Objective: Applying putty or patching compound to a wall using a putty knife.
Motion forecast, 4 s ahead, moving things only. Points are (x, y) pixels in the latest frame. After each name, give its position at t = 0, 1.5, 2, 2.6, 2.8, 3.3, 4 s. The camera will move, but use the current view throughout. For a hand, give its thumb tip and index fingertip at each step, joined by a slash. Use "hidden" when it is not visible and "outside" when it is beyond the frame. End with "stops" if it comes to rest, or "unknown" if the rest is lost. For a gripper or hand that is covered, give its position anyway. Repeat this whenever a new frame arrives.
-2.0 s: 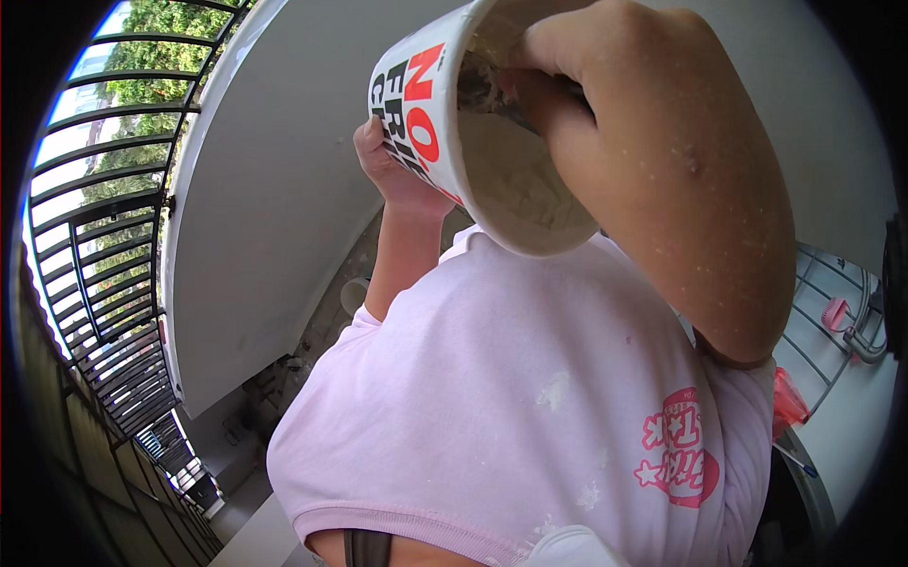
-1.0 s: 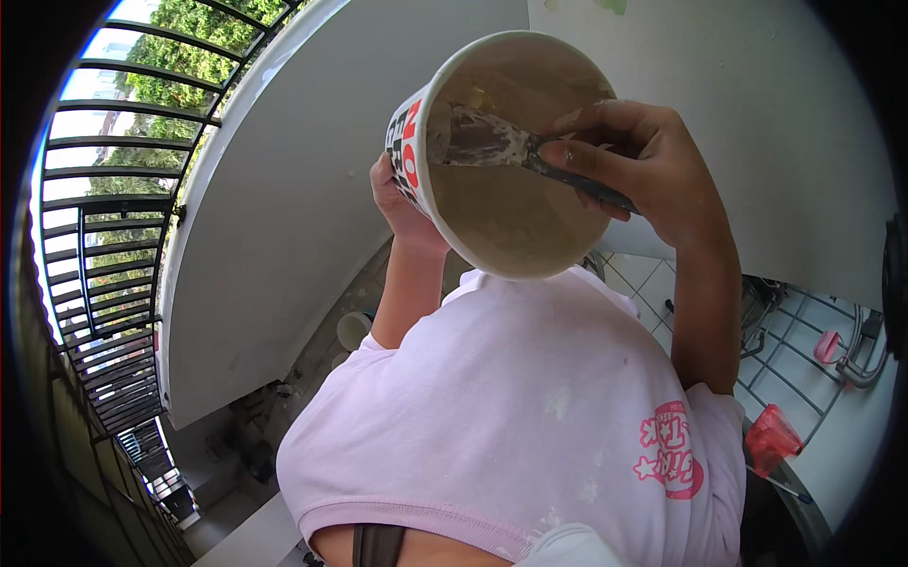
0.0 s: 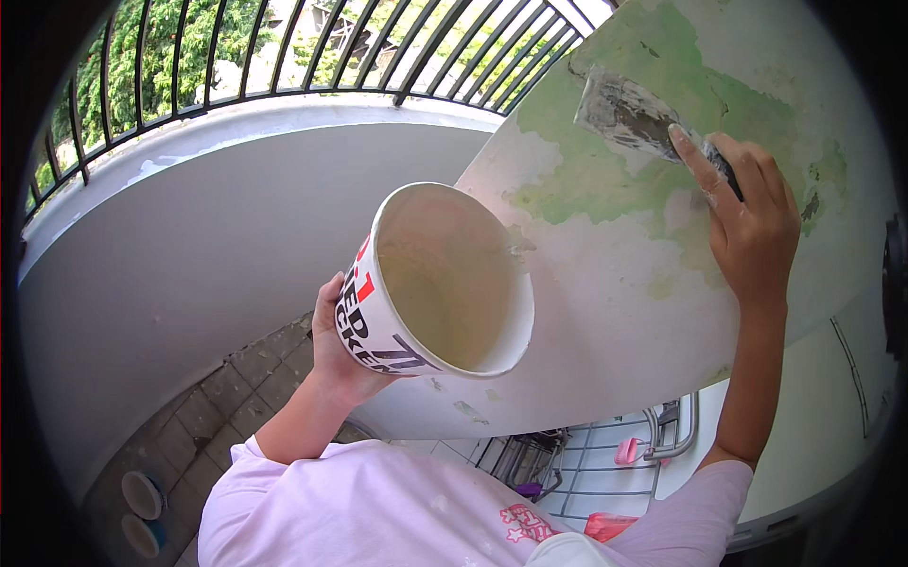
white paper fried chicken bucket: (433, 283) (432, 304) (430, 306) (426, 303) (429, 303) (413, 304) (415, 305)
putty knife with dark handle: (664, 135) (668, 41) (708, 55) (696, 137) (726, 93) (685, 33) (652, 69)
left hand: (340, 275)/(399, 260) (342, 300)/(395, 287) (341, 308)/(392, 293) (334, 303)/(389, 286) (342, 302)/(394, 287) (324, 310)/(374, 292) (326, 312)/(375, 293)
right hand: (726, 177)/(692, 132) (688, 55)/(667, 44) (739, 42)/(701, 31) (737, 152)/(723, 111) (752, 99)/(749, 66) (688, 37)/(727, 15) (676, 59)/(715, 30)

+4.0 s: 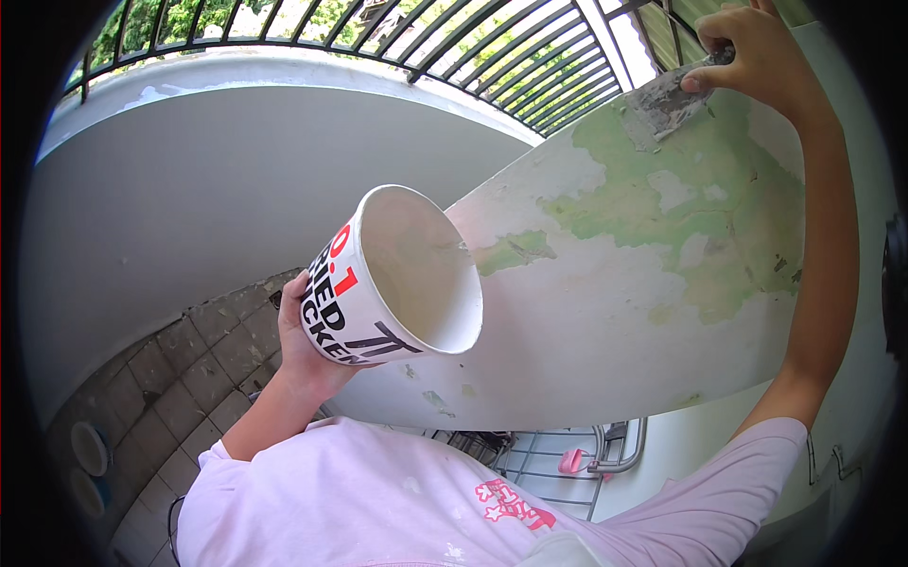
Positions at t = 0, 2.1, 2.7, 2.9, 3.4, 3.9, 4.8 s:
white paper fried chicken bucket: (393, 278) (380, 267) (385, 276) (373, 270) (372, 274) (376, 283) (380, 284)
putty knife with dark handle: (678, 89) (803, 89) (661, 82) (671, 91) (679, 92) stops
left hand: (299, 271)/(353, 260) (276, 264)/(337, 249) (287, 270)/(342, 256) (277, 272)/(330, 256) (274, 277)/(326, 259) (280, 283)/(333, 267) (286, 283)/(339, 269)
right hand: (703, 86)/(747, 69) (815, 97)/(847, 120) (671, 55)/(717, 20) (682, 95)/(718, 24) (686, 99)/(722, 16) (701, 79)/outside unknown

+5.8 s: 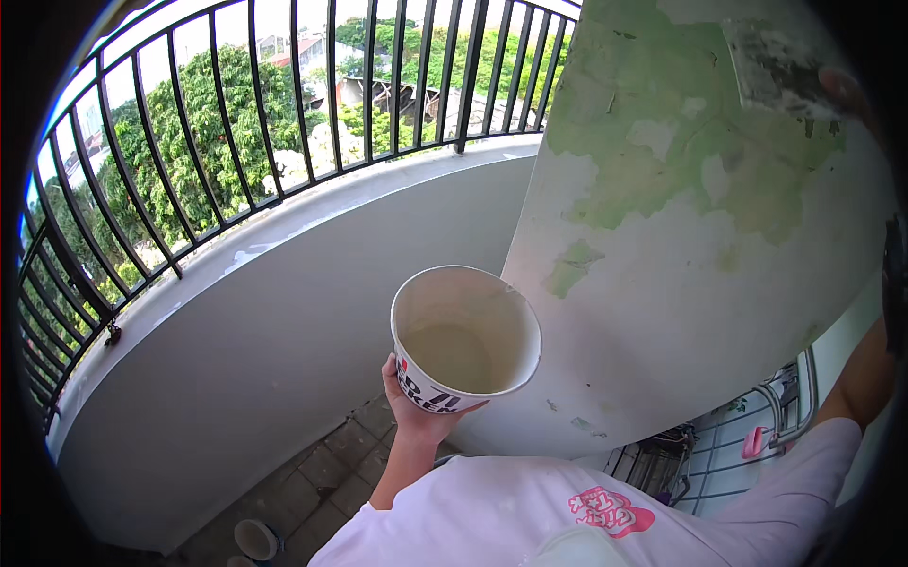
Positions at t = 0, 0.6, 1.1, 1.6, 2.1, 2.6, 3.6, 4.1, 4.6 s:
white paper fried chicken bucket: (463, 340) (497, 369) hidden hidden hidden (501, 439) (486, 446) (489, 418) (522, 416)
putty knife with dark handle: (802, 82) (630, 418) (624, 371) (603, 372) (613, 371) (554, 398) (511, 421) (548, 413) (585, 433)
left hand: (389, 359)/(439, 333) (447, 355)/(480, 332) unknown
right hand: (684, 73)/(773, 34) (669, 435)/(600, 411) (629, 406)/(646, 376) (640, 390)/(647, 360) (654, 398)/(652, 364) (594, 397)/(588, 372) (532, 399)/(527, 387) (601, 407)/(590, 404) (608, 468)/(596, 441)

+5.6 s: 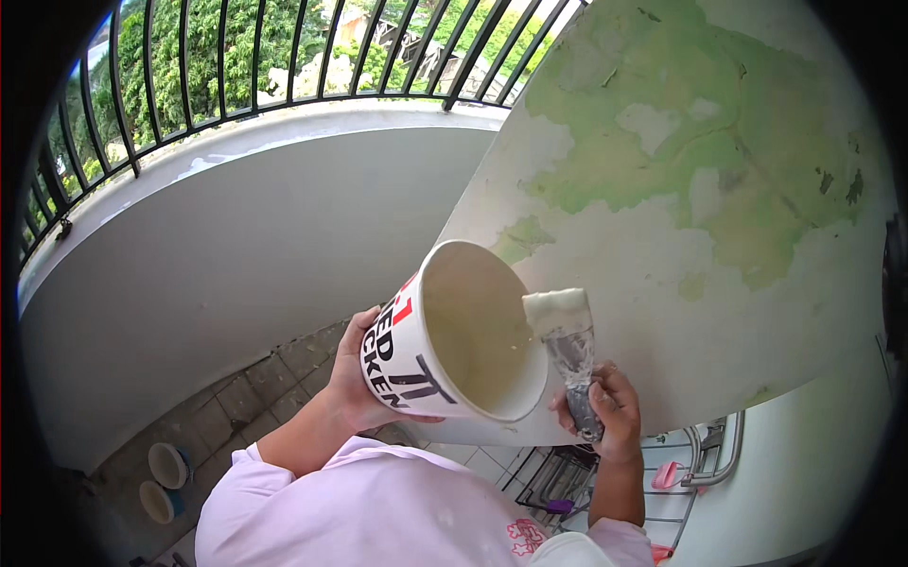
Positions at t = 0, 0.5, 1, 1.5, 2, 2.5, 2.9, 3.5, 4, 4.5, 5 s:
white paper fried chicken bucket: (451, 335) (456, 220) (436, 229) (434, 228) (430, 211) (421, 209) (421, 211) (414, 222) (410, 224) (387, 220) (393, 223)
putty knife with dark handle: (573, 361) (695, 92) (646, 77) (652, 83) (672, 69) (694, 76) outside outside (615, 56) (659, 59) (684, 83)
left hand: (372, 309)/(432, 313) (366, 208)/(444, 203) (352, 227)/(422, 213) (347, 225)/(421, 216) (348, 214)/(419, 201) (339, 215)/(408, 200) (337, 219)/(408, 202) (328, 231)/(395, 212) (327, 234)/(394, 215) (309, 238)/(369, 216) unknown
right hand: (595, 386)/(574, 371) (712, 139)/(711, 106) (667, 112)/(660, 72) (677, 121)/(671, 84) (699, 115)/(696, 80) (723, 106)/(721, 68) outside outside (643, 99)/(638, 66) (691, 114)/(679, 74) (710, 134)/(698, 89)

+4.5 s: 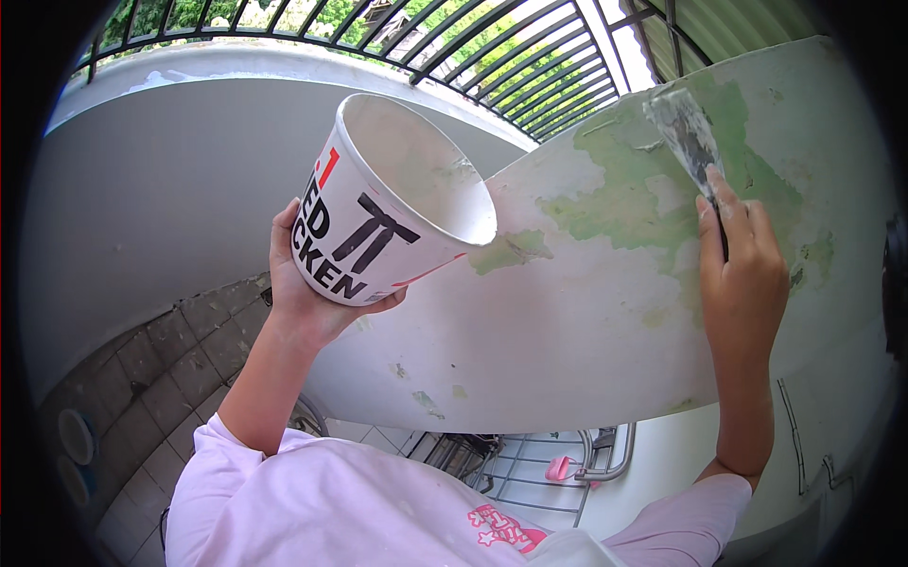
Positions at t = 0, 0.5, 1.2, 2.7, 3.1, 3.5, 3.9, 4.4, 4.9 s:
white paper fried chicken bucket: (387, 203) (394, 208) (405, 215) (382, 203) (385, 206) (394, 204) (400, 207) (397, 208) (379, 219)
putty knife with dark handle: (701, 163) (704, 182) (723, 86) (728, 161) (704, 177) (704, 170) (679, 100) (680, 119) (712, 113)
right hand: (705, 212)/(709, 180) (707, 225)/(713, 191) (717, 62)/(717, 72) (730, 207)/(737, 164) (715, 208)/(722, 174) (715, 198)/(721, 164) (695, 125)/(705, 112) (688, 145)/(694, 159) (710, 147)/(722, 132)

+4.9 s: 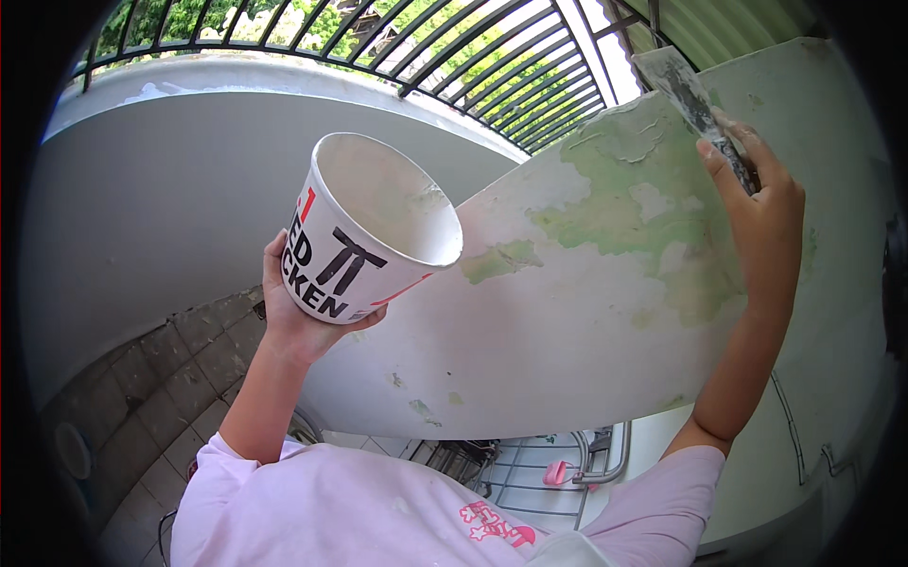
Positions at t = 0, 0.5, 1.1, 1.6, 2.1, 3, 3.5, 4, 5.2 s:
white paper fried chicken bucket: (366, 231) (377, 234) (379, 238) (385, 236) (368, 239) (338, 220) (382, 346) (384, 392) (351, 355)
putty knife with dark handle: (702, 120) (699, 194) (695, 191) (703, 181) (763, 322) (496, 391) (532, 403) (474, 428) (447, 425)
left hand: (283, 232)/(346, 218) (287, 234)/(347, 224) (287, 240)/(346, 232) (289, 232)/(348, 225) (290, 231)/(362, 235) (305, 230)/(372, 247) (332, 293)/(348, 269) (326, 328)/(335, 298) (317, 344)/(352, 343)
right hand: (700, 156)/(712, 139) (699, 224)/(709, 193) (696, 225)/(707, 187) (708, 210)/(715, 180) (755, 354)/(744, 333) (495, 414)/(491, 402) (543, 442)/(563, 412) (510, 449)/(505, 431) (452, 456)/(450, 430)

